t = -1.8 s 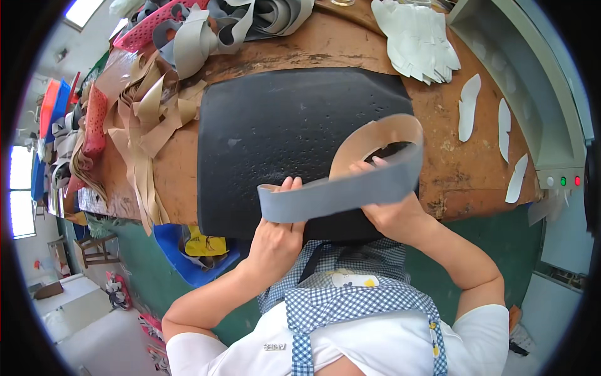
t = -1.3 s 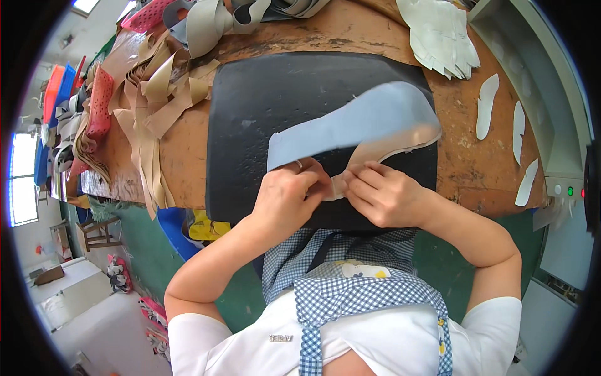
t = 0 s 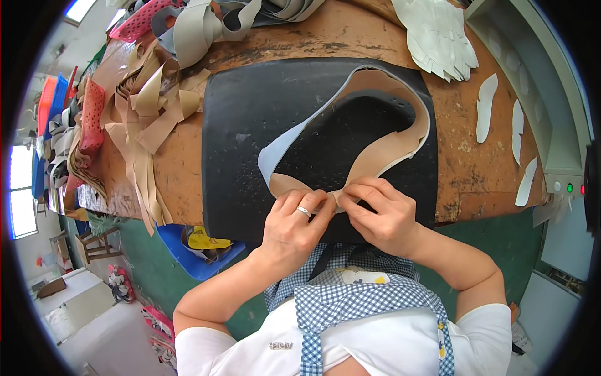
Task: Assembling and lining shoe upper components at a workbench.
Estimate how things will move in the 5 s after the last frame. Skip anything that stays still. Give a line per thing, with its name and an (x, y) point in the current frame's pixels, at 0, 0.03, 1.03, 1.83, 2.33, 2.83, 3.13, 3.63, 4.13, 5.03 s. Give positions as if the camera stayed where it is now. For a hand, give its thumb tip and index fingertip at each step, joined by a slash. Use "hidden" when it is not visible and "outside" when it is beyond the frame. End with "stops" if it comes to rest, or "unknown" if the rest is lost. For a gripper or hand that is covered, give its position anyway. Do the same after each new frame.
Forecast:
blue-gray shoe upper with tan lining: (346, 139) (346, 139) (344, 142) (345, 138) (345, 139) (346, 136) (346, 139) (342, 140) (352, 120) (388, 157)
left hand: (325, 214)/(331, 200) (325, 214)/(332, 200) (301, 192)/(298, 186) (311, 219)/(325, 205) (308, 222)/(325, 203) (310, 233)/(322, 212) (296, 225)/(311, 201) (288, 228)/(304, 202) (382, 177)/(397, 143) (348, 196)/(365, 170)
right hand: (357, 210)/(347, 197) (357, 210)/(346, 198) (344, 230)/(338, 205) (346, 233)/(340, 212) (351, 228)/(343, 209) (340, 232)/(335, 205) (343, 226)/(340, 195) (353, 249)/(342, 196) (420, 121)/(407, 106) (404, 220)/(404, 185)

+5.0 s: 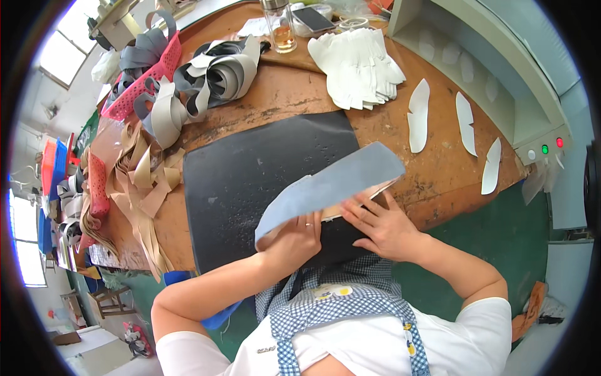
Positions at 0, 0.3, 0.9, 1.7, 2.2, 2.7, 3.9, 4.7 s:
blue-gray shoe upper with tan lining: (329, 193) (320, 230) (303, 242) (186, 231) (202, 254) (235, 244) (96, 231) (101, 242)
left hand: (303, 231)/(311, 207) (324, 253)/(328, 214) (296, 188)/(289, 186) (187, 218)/(190, 215) (203, 245)/(202, 245) (195, 242)/(195, 243) (141, 233)/(134, 232) (124, 230)/(115, 224)
right hand: (358, 241)/(347, 212) (365, 183)/(364, 168) (317, 185)/(316, 180) (230, 255)/(211, 232) (241, 276)/(221, 270) (262, 289)/(240, 254) (314, 215)/(301, 210) (297, 238)/(285, 231)

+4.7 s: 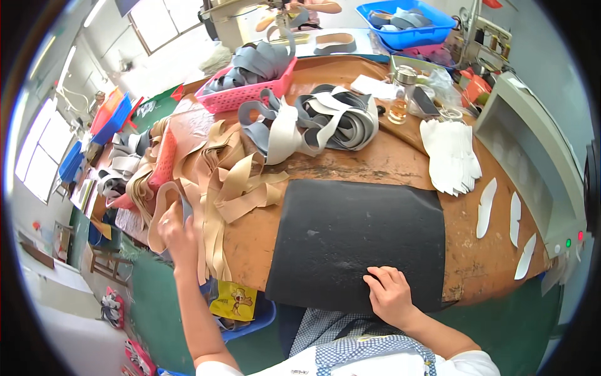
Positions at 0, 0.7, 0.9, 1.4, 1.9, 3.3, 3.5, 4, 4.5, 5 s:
gray and white unlined shoe upper: (280, 132) (280, 132) (269, 127) (281, 124) (266, 98) (181, 111) (273, 225) (306, 234) stops
gray and white unlined shoe upper: (312, 136) (312, 136) (312, 136) (312, 136) (303, 138) (296, 124) (284, 146) (299, 146) stops
white notched heel stiffener: (485, 208) (485, 208) (485, 208) (485, 208) (485, 208) (485, 208) (485, 208) (485, 208) (482, 211) (534, 189)
left hand: (188, 217)/(179, 207) (272, 141)/(267, 139) (254, 132)/(250, 132) (283, 118)/(280, 120) (244, 56)/(253, 59) (171, 37)/(184, 35) (255, 84)/(254, 65) (316, 233)/(318, 219) (376, 294)/(382, 291) (375, 293)/(384, 290)
right hand: (374, 287)/(369, 279) (369, 287)/(365, 279) (367, 289)/(364, 279) (371, 285)/(368, 277) (372, 286)/(367, 279) (307, 142)/(308, 134) (289, 174)/(286, 152) (492, 198)/(500, 191) (481, 221)/(489, 216) (534, 207)/(530, 207)

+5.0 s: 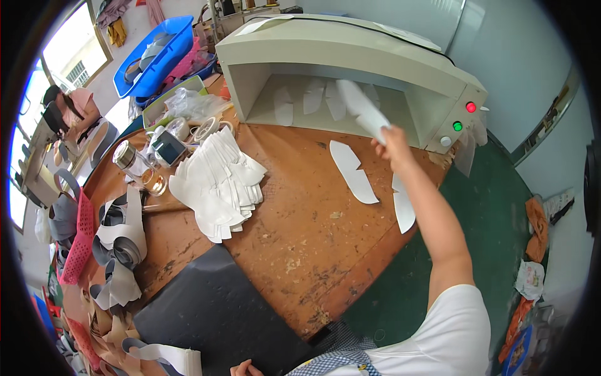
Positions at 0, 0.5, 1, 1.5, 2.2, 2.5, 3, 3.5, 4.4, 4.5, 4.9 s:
gray and white unlined shoe upper: (169, 357) (169, 357) (169, 357) (169, 357) (169, 357) (169, 357) (169, 357) (167, 351) (117, 333) (116, 318) (169, 331)
white notched heel stiffener: (363, 111) (404, 102) hidden hidden hidden hidden hidden hidden hidden hidden hidden
white notched heel stiffener: (373, 96) (373, 96) hidden hidden outside outside outside (211, 366) (213, 343) (211, 351) (209, 357)
left hand: (245, 364)/(247, 360) (249, 365)/(248, 360) (261, 361)/(258, 358) (260, 357)/(258, 355) outside/(192, 366) outside/(210, 371) (192, 370)/(193, 361) (193, 350)/(199, 358) (100, 343)/(97, 335) (128, 327)/(124, 320) (216, 345)/(206, 348)
right hand: (381, 127)/(375, 130) (383, 108)/(383, 105) (374, 103)/(375, 100) (389, 89)/(390, 87) (252, 339)/(236, 333) (183, 368)/(171, 353) (228, 371)/(220, 360) (231, 340)/(215, 315) (230, 322)/(218, 308) (229, 320)/(216, 307) (226, 327)/(213, 300)

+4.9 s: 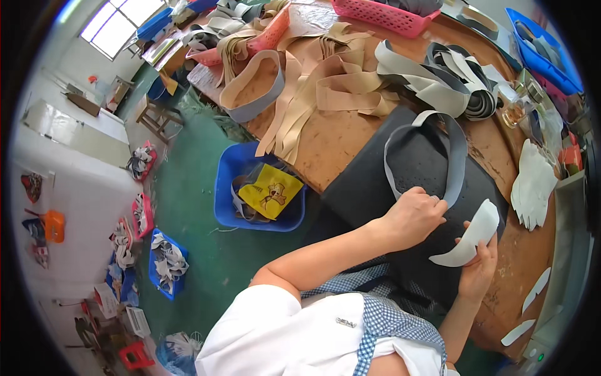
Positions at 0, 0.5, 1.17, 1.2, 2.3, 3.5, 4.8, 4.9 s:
white notched heel stiffener: (471, 238) (470, 234) (519, 196) (522, 195) (511, 217) (455, 237) (442, 270) (448, 285)
left hand: (438, 223)/(435, 213) (324, 189)/(327, 187) (282, 200)/(290, 204) (279, 199)/(286, 200) (285, 81)/(284, 78) (434, 256)/(444, 226) (432, 284)/(436, 276) (442, 294)/(448, 286)
right hand: (484, 240)/(487, 216) (481, 238)/(486, 211) (528, 191)/(531, 175) (532, 188)/(534, 172) (518, 209)/(529, 191) (457, 247)/(466, 221) (450, 288)/(480, 257) (438, 285)/(455, 265)

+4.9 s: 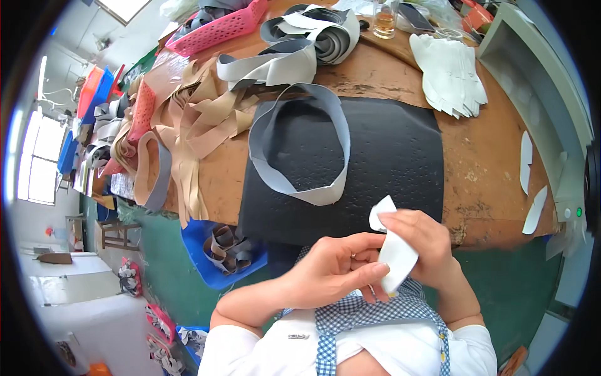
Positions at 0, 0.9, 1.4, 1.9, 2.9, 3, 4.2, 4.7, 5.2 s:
gray and white unlined shoe upper: (300, 144) (312, 144) (310, 146) (305, 142) (302, 143) (302, 143) (343, 127) (341, 131) (332, 145)
white notched heel stiffener: (393, 246) (363, 182) (362, 181) (331, 178) (324, 190) (323, 192) (343, 164) (333, 193) (329, 193)
left hand: (382, 265)/(393, 248) (338, 193)/(349, 183) (334, 195)/(347, 187) (314, 197)/(317, 187) (324, 210)/(320, 194) (324, 211)/(320, 196) (337, 189)/(316, 174) (319, 184)/(317, 182) (320, 183)/(312, 179)
right hand: (389, 248)/(388, 222) (358, 190)/(362, 166) (358, 188)/(362, 165) (343, 176)/(344, 165) (335, 169)/(329, 163) (335, 169)/(334, 163) (345, 199)/(345, 171) (347, 171)/(342, 173) (353, 178)/(338, 184)

